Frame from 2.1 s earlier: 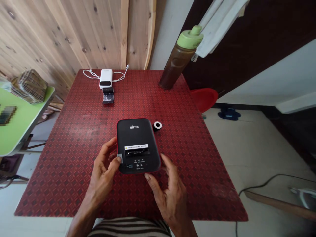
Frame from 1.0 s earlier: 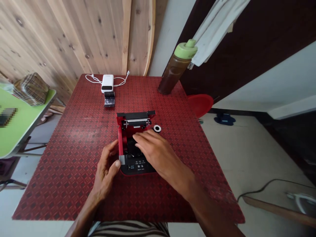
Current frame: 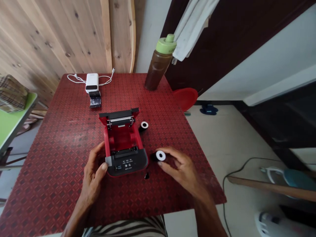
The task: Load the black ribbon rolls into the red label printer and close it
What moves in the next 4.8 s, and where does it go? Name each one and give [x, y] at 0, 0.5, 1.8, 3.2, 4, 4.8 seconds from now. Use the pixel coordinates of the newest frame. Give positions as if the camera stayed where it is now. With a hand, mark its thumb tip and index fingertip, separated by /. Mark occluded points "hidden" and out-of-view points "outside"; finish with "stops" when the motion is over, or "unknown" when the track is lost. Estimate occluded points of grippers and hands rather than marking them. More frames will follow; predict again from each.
black ribbon roll with white core: [143, 127] [143, 127] [119, 142] hidden hidden hidden
black ribbon roll with white core: [159, 156] [149, 156] stops
left hand: [106, 160]/[105, 142] [105, 160]/[105, 142] [106, 161]/[106, 144] [110, 144]/[104, 132] [107, 155]/[106, 141] [110, 154]/[108, 142]
right hand: [160, 159]/[156, 153] [157, 159]/[148, 147] [125, 139]/[120, 143] [133, 158]/[127, 158] [143, 162]/[141, 151] [143, 166]/[156, 149]

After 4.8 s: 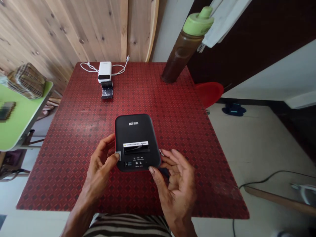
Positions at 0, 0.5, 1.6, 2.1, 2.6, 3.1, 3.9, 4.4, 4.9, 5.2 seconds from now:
black ribbon roll with white core: hidden [134, 138] [162, 128] [155, 121] stops
black ribbon roll with white core: [162, 155] [162, 155] [162, 155] [162, 155] [162, 155] [165, 152] [132, 137] stops
left hand: [120, 149]/[118, 135] [118, 151]/[117, 135] [117, 154]/[116, 135] [116, 154]/[116, 135] [116, 154]/[115, 135] [116, 154]/[115, 136] [116, 155]/[117, 137] [115, 153]/[116, 136] [107, 115]/[115, 114] [120, 140]/[113, 129]
right hand: [154, 166]/[172, 150] [159, 154]/[159, 144] [157, 130]/[158, 122] [151, 123]/[155, 122] [162, 133]/[159, 124] [168, 155]/[160, 147] [137, 134]/[133, 140] [138, 142]/[126, 147] [144, 149]/[135, 156] [145, 157]/[137, 156]

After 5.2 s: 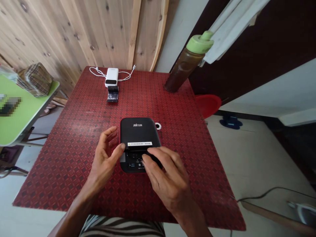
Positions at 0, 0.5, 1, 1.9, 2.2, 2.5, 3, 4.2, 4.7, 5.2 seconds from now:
black ribbon roll with white core: [157, 126] [157, 126] [157, 126] [157, 126] [157, 126] [157, 126] [157, 126] [157, 126] [159, 128] [191, 153]
black ribbon roll with white core: [136, 141] [136, 141] [136, 141] [136, 141] [136, 141] [136, 141] [133, 138] [162, 153] stops
left hand: [126, 141]/[119, 130] [126, 143]/[122, 131] [124, 153]/[121, 136] [123, 150]/[120, 135] [122, 151]/[121, 135] [121, 152]/[120, 135] stops
right hand: [148, 159]/[141, 158] [146, 158]/[144, 157] [158, 168]/[162, 154] [151, 169]/[158, 157] [152, 169]/[157, 156] [155, 147]/[147, 141] [135, 137]/[131, 139] [163, 160]/[157, 146] [153, 132]/[155, 125] [177, 157]/[177, 137]

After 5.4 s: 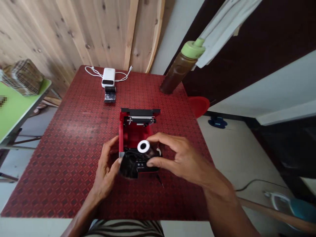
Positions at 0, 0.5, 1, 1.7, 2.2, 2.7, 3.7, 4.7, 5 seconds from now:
black ribbon roll with white core: [147, 149] [132, 138] [133, 141] [135, 138] [135, 138] [135, 138] [135, 138] [135, 138] [132, 139]
left hand: [121, 154]/[119, 136] [121, 156]/[119, 138] [121, 156]/[118, 138] [117, 134]/[114, 121] [126, 133]/[121, 129] [126, 142]/[120, 128] [122, 150]/[119, 134] [122, 150]/[119, 134] [120, 153]/[119, 135]
right hand: [147, 158]/[146, 146] [142, 139]/[129, 139] [137, 135]/[127, 137] [144, 148]/[136, 153] [151, 161]/[141, 158] [150, 159]/[141, 154] [166, 169]/[162, 160] [166, 159]/[161, 155] [135, 137]/[130, 137]

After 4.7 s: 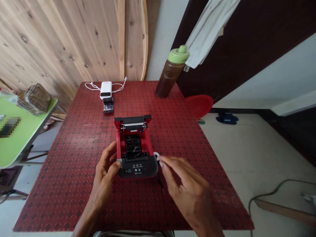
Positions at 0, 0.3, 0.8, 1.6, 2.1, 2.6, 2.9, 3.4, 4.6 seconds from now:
black ribbon roll with white core: [133, 145] [130, 146] [129, 147] [128, 143] [174, 122] [154, 133] stops
black ribbon roll with white core: [157, 157] [157, 157] [157, 157] [157, 157] [157, 157] [157, 157] [157, 157] [171, 156] [133, 148]
right hand: [161, 163]/[155, 160] [132, 143]/[129, 144] [131, 139]/[124, 137] [131, 143]/[127, 144] [166, 123]/[174, 120] [148, 135]/[152, 132] [164, 152]/[162, 145] [172, 160]/[166, 150] [138, 146]/[124, 148]

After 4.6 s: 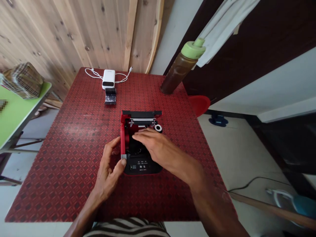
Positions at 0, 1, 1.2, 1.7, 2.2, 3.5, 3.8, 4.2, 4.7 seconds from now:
black ribbon roll with white core: [138, 144] hidden hidden hidden hidden [134, 141] [134, 140] [160, 143] [160, 156]
left hand: [124, 157]/[120, 138] [128, 144]/[120, 129] [128, 146]/[121, 133] [128, 148]/[122, 134] [124, 154]/[120, 138] [123, 156]/[121, 138] stops
right hand: [143, 142]/[128, 143] [147, 163]/[145, 162] [145, 164]/[143, 160] [152, 165]/[152, 154] [155, 172]/[160, 157] [136, 137]/[130, 140] [137, 135]/[128, 133] [160, 146]/[159, 140] [161, 161]/[157, 153]

